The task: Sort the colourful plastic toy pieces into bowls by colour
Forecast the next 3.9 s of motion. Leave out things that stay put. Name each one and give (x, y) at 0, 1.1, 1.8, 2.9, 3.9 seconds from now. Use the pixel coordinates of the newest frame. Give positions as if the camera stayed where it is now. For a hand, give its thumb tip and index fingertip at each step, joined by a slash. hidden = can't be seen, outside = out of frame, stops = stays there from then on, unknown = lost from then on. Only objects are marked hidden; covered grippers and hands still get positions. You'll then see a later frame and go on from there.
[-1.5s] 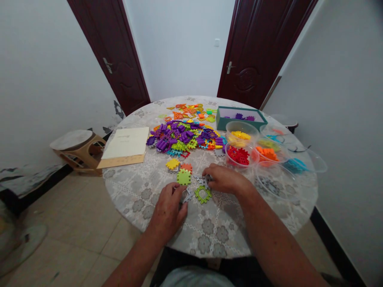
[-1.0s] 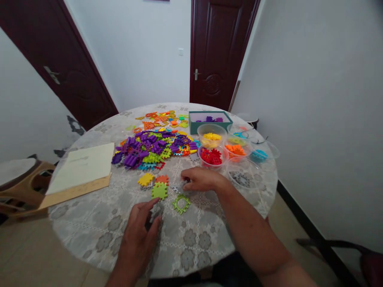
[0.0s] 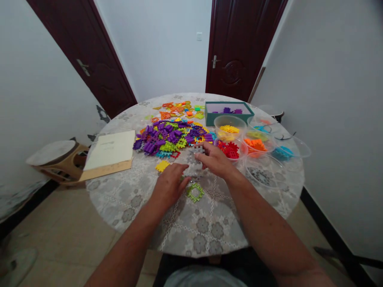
grey toothed toy piece: (193, 162) (185, 170) (264, 163) hidden hidden
grey toothed toy piece: (196, 154) (187, 167) (266, 161) hidden hidden
yellow square toy piece: (162, 166) (162, 166) (164, 166) (183, 175) hidden
left hand: (190, 178)/(190, 167) (182, 162)/(183, 166) (166, 170)/(165, 162) (184, 183)/(182, 167) (178, 188)/(174, 172)
right hand: (195, 156)/(193, 149) (188, 169)/(185, 163) (264, 166)/(263, 154) (191, 179)/(189, 169) (199, 201)/(199, 191)

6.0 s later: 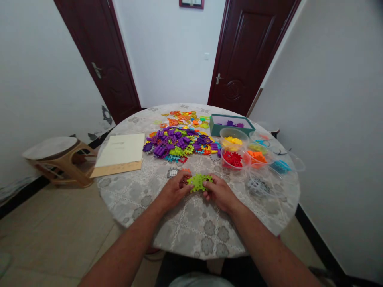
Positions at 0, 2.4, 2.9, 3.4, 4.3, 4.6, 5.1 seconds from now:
blue toothed toy piece: hidden hidden (262, 136) (279, 148) hidden hidden hidden
right hand: (202, 182)/(203, 181) (257, 145)/(258, 142) (266, 139)/(266, 137) (286, 146)/(283, 145) (223, 203)/(216, 203) (198, 191)/(192, 190) (200, 182)/(193, 180)

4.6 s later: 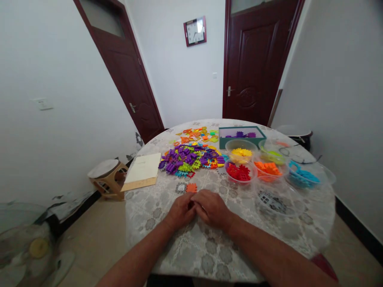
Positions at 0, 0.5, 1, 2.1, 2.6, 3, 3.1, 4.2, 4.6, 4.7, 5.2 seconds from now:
orange square toy piece: (191, 188) (191, 188) (191, 188) (196, 190) (216, 163) (230, 159) (228, 161) hidden hidden hidden hidden
grey square piece with white grid: (181, 188) (181, 188) (182, 187) (185, 188) (182, 185) (185, 180) hidden hidden hidden hidden (195, 181)
left hand: (196, 206)/(198, 204) (190, 199)/(192, 199) (179, 193)/(181, 179) (183, 191)/(186, 180) (183, 186)/(184, 179) (185, 183)/(185, 180) (187, 184)/(185, 183) (192, 177)/(194, 173) (194, 177)/(195, 173) (194, 177)/(195, 173) (191, 173)/(195, 172)
right hand: (196, 204)/(191, 203) (205, 196)/(198, 194) (204, 196)/(199, 195) (192, 195)/(195, 185) (213, 168)/(215, 156) (227, 162)/(231, 153) (225, 164)/(228, 155) (238, 155)/(232, 153) (228, 154)/(221, 153) (227, 155)/(220, 153) (205, 178)/(199, 172)

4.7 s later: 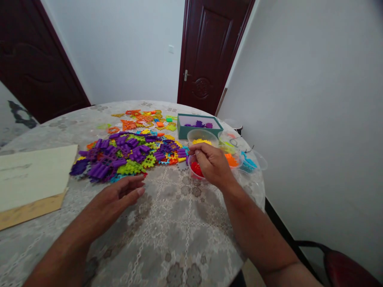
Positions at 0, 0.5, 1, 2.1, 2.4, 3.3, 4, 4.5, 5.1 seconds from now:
grey square piece with white grid: hidden (144, 195) (150, 191) (153, 191) (159, 187) (234, 193) hidden hidden hidden
bunch of mixed-colour toy pieces: (170, 151) (170, 151) (170, 151) (170, 151) (170, 151) (170, 151) (170, 151) (170, 153) (168, 167)
left hand: (146, 189)/(146, 181) (142, 186)/(147, 179) (141, 190)/(147, 185) (149, 196)/(150, 185) (144, 195)/(147, 188) (141, 193)/(142, 185) (102, 185)/(108, 179) (125, 198)/(129, 186) (128, 200)/(130, 188)
right hand: (196, 152)/(187, 151) (165, 189)/(155, 180) (156, 191)/(158, 193) (161, 194)/(159, 182) (167, 190)/(163, 179) (239, 198)/(236, 193) (160, 198)/(156, 179) (160, 129)/(168, 134) (156, 146)/(166, 151)

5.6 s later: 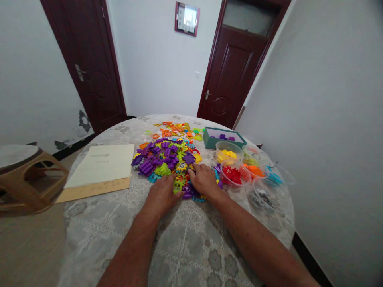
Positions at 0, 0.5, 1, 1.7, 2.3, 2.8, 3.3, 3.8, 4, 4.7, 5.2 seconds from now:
bunch of mixed-colour toy pieces: (193, 187) (190, 196) (193, 198) (203, 204) (191, 195) (197, 195) (190, 201) stops
purple ridged toy piece: hidden (228, 196) (228, 196) (225, 199) (202, 178) (208, 177) (205, 200) (206, 205) (208, 205) (208, 196) (211, 185)
purple square toy piece: hidden hidden hidden (201, 194) (201, 194) (201, 194) (201, 194) (201, 194) (199, 198) (206, 183) (210, 190)
left hand: (181, 192)/(178, 177) (171, 187)/(173, 184) (173, 184)/(177, 179) (190, 212)/(193, 183) (185, 193)/(181, 179) (184, 192)/(188, 175) (175, 190)/(178, 172) (185, 190)/(189, 179) (191, 204)/(197, 190) (195, 190)/(192, 192) (188, 181)/(187, 183)
right hand: (189, 171)/(194, 167) (185, 193)/(186, 184) (190, 190)/(189, 191) (225, 207)/(224, 196) (201, 179)/(199, 177) (209, 178)/(207, 177) (203, 208)/(205, 204) (205, 211)/(209, 205) (208, 212)/(207, 205) (208, 201)/(207, 195) (206, 188)/(206, 186)

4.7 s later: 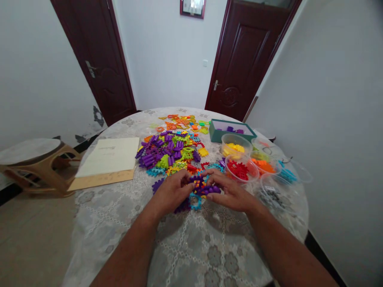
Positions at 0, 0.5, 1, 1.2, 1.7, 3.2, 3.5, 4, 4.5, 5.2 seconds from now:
purple ridged toy piece: (209, 191) (213, 180) (223, 122) (217, 129) hidden hidden hidden hidden hidden hidden
purple square toy piece: (198, 180) (203, 188) (224, 124) hidden hidden hidden hidden hidden hidden hidden
yellow ridged toy piece: (221, 179) (221, 179) (221, 179) (221, 179) hidden (207, 188) (203, 200) (205, 199) (204, 180) (204, 179)
yellow square toy piece: (188, 183) (188, 183) (188, 183) (188, 183) (188, 183) (193, 189) (193, 187) (193, 183) (191, 175) (198, 176)
yellow square frame toy piece: hidden (194, 191) (194, 191) (194, 191) (194, 191) (194, 191) (198, 201) (198, 198) (197, 179) (196, 182)
left hand: (195, 185)/(191, 187) (187, 175)/(186, 176) (177, 168)/(177, 171) (173, 167)/(173, 170) (175, 168)/(175, 170) (187, 193)/(193, 184) (187, 192)/(193, 180) (188, 181)/(190, 181) (191, 178)/(191, 176) (190, 180)/(191, 180)
right hand: (208, 197)/(207, 190) (207, 183)/(207, 181) (221, 116)/(226, 115) (221, 119)/(224, 115) (203, 171)/(202, 163) (211, 188)/(208, 188) (208, 199)/(203, 195) (209, 201)/(203, 195) (206, 183)/(202, 177) (207, 180)/(202, 174)

